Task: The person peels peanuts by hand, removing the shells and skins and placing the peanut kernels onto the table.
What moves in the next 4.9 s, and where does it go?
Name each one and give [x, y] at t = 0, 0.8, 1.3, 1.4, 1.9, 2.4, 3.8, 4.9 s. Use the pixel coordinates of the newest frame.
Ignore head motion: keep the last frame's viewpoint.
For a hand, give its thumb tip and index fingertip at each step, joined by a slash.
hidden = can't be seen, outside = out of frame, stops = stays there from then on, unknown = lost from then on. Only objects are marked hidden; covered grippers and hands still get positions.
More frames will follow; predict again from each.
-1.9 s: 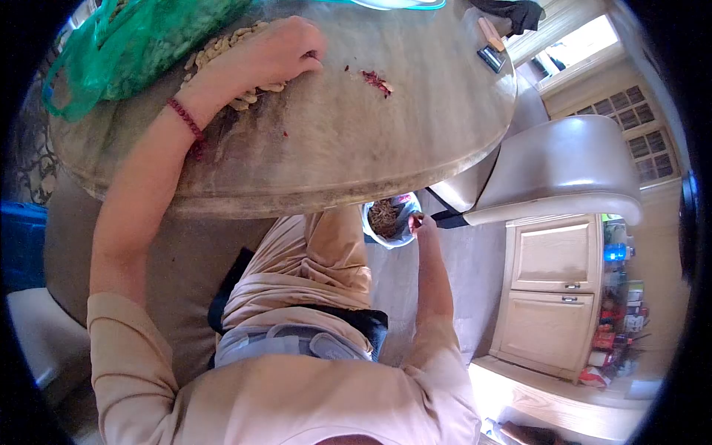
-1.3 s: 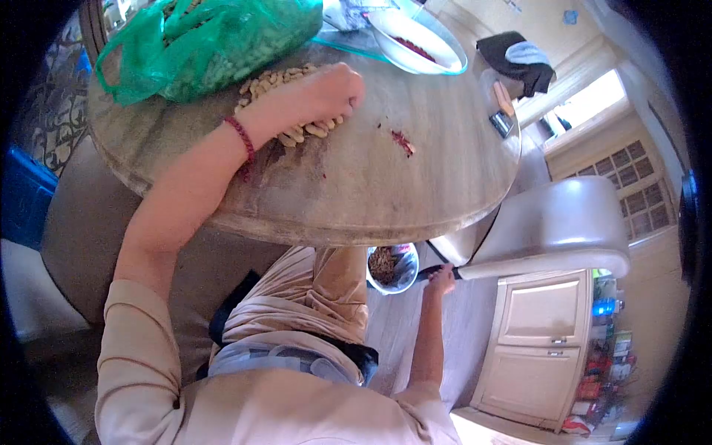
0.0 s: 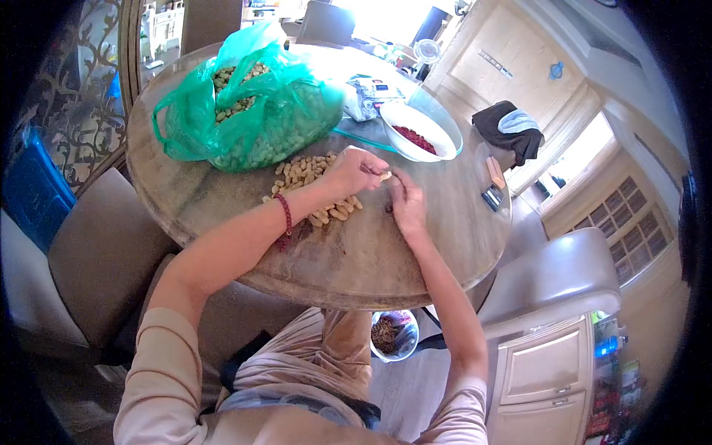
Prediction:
peanut in shell: [385, 176] [394, 188] [392, 184] [390, 185] [390, 184] [398, 180] [386, 201] [386, 201]
left hand: [379, 181]/[385, 169] [388, 199]/[398, 182] [386, 190]/[389, 179] [384, 188]/[387, 178] [385, 185]/[387, 179] [388, 182]/[393, 174] [362, 205]/[361, 200] [387, 152]/[389, 149]
right hand: [394, 179]/[396, 168] [394, 185]/[392, 188] [391, 184]/[386, 185] [396, 181]/[388, 181] [397, 180]/[384, 182] [399, 182]/[387, 180] [407, 177]/[402, 182] [393, 161]/[390, 154]

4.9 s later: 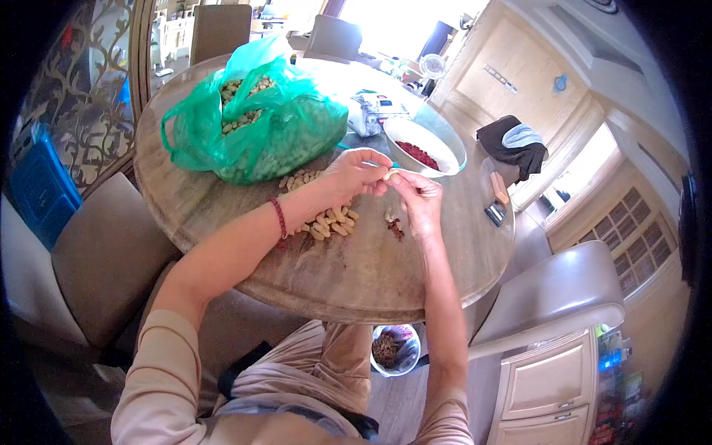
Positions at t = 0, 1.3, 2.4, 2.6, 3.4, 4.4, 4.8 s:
peanut in shell: [390, 174] [390, 182] [387, 188] [391, 184] [390, 191] [386, 183] [388, 182]
left hand: [388, 168]/[391, 165] [385, 187]/[385, 184] [389, 186]/[386, 183] [390, 186]/[392, 178] [384, 198]/[389, 190] [388, 185]/[385, 179] [386, 183]/[386, 177]
right hand: [394, 177]/[392, 170] [393, 181]/[387, 188] [391, 183]/[387, 189] [397, 182]/[391, 185] [393, 194]/[392, 194] [391, 181]/[382, 189] [391, 182]/[385, 185]

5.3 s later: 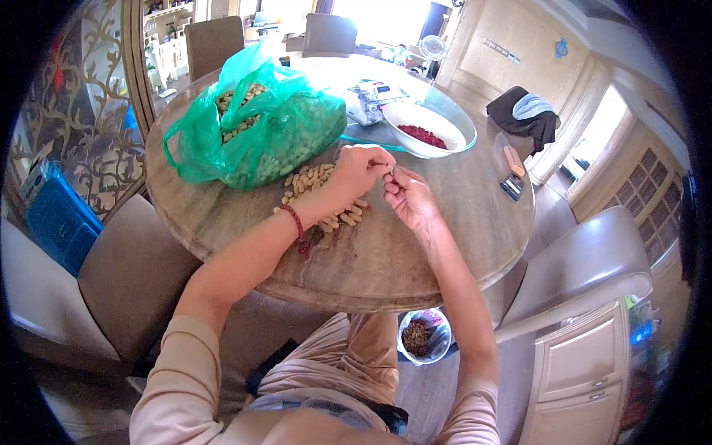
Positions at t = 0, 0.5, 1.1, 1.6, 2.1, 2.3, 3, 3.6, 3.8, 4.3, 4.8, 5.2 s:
peanut in shell: [390, 171] [382, 157] hidden hidden hidden hidden hidden hidden hidden hidden hidden hidden
left hand: [387, 166]/[390, 159] [377, 151]/[378, 146] [398, 195]/[401, 181] [367, 204]/[367, 198] [388, 159]/[391, 157] [388, 162]/[388, 161] [396, 180]/[401, 167] [389, 177]/[393, 169] [389, 173]/[389, 167] [389, 174]/[387, 170] [385, 164]/[387, 160] [386, 166]/[387, 160]
right hand: [395, 167]/[389, 170] [371, 208]/[372, 201] [439, 162]/[437, 162] [410, 162]/[410, 175] [400, 170]/[397, 170] [395, 168]/[394, 162] [400, 173]/[402, 179] [395, 167]/[393, 178] [397, 165]/[391, 174] [393, 167]/[388, 176] [397, 166]/[389, 170] [401, 163]/[391, 168]

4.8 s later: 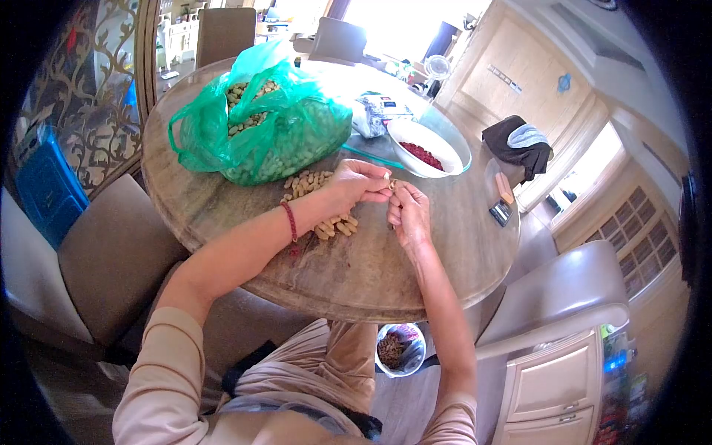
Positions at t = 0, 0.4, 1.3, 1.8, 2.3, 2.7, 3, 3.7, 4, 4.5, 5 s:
peanut in shell: hidden hidden hidden [356, 199] [388, 183] [396, 195] [407, 207] [403, 208] [404, 208] [402, 213] [407, 214]
left hand: [387, 179]/[389, 175] [388, 181]/[389, 175] [358, 195]/[356, 187] [355, 196]/[353, 191] [387, 182]/[388, 181] [396, 190]/[402, 185] [404, 216]/[412, 203] [401, 209]/[406, 203] [399, 210]/[403, 203] [397, 219]/[400, 211] [401, 217]/[402, 212]
right hand: [398, 182]/[390, 186] [402, 180]/[392, 184] [410, 189]/[413, 195] [402, 190]/[404, 193] [397, 191]/[394, 186] [403, 194]/[399, 191] [409, 207]/[409, 210] [406, 205]/[400, 209] [413, 203]/[409, 205] [396, 224]/[405, 200] [398, 220]/[403, 207]

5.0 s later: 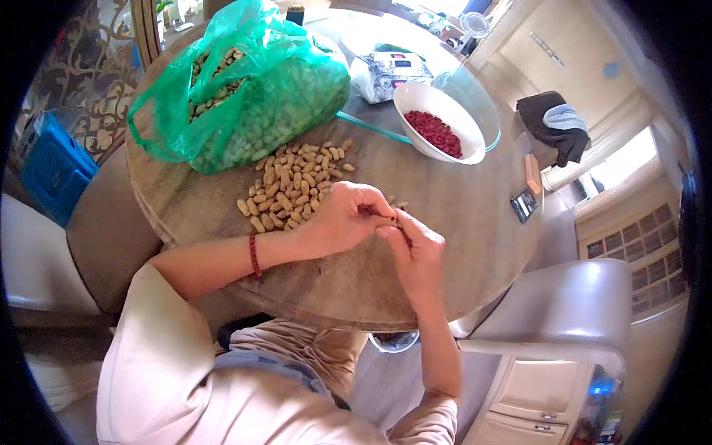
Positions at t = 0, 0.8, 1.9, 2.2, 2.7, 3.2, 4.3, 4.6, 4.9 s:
left hand: [387, 222]/[389, 216] [383, 218]/[388, 211] [385, 209]/[395, 201] [383, 214]/[393, 205] [383, 212]/[398, 195] [382, 206]/[400, 191] [389, 201]/[396, 200] [389, 218]/[394, 213] [391, 230]/[396, 220]
right hand: [380, 229]/[391, 211] [390, 215]/[390, 211] [399, 220]/[403, 207] [391, 224]/[394, 212] [438, 222]/[437, 222] [444, 223]/[438, 221] [398, 224]/[396, 220] stops

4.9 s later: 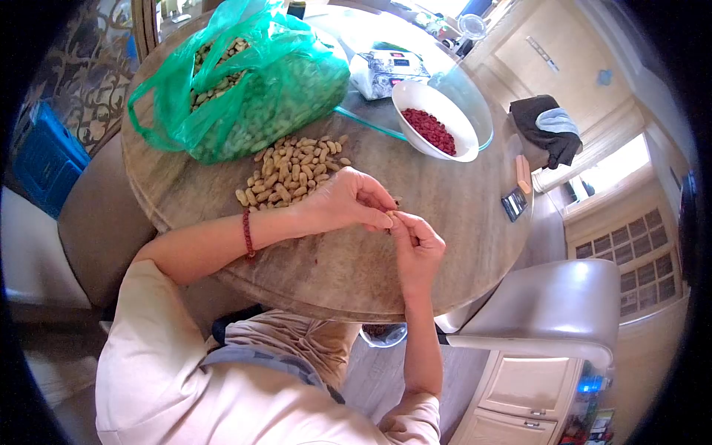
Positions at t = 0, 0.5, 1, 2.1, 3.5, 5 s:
peanut in shell: [390, 216] [394, 221] [393, 219] [390, 219] [395, 202] [392, 220]
left hand: [388, 222]/[393, 213] [388, 224]/[394, 219] [385, 223]/[393, 220] [382, 227]/[392, 222] [389, 202]/[396, 191] [385, 220]/[395, 207]
right hand: [393, 219]/[394, 213] [373, 229]/[387, 206] [375, 229]/[390, 207] [388, 222]/[385, 219] [402, 207]/[394, 205] [398, 212]/[391, 206]

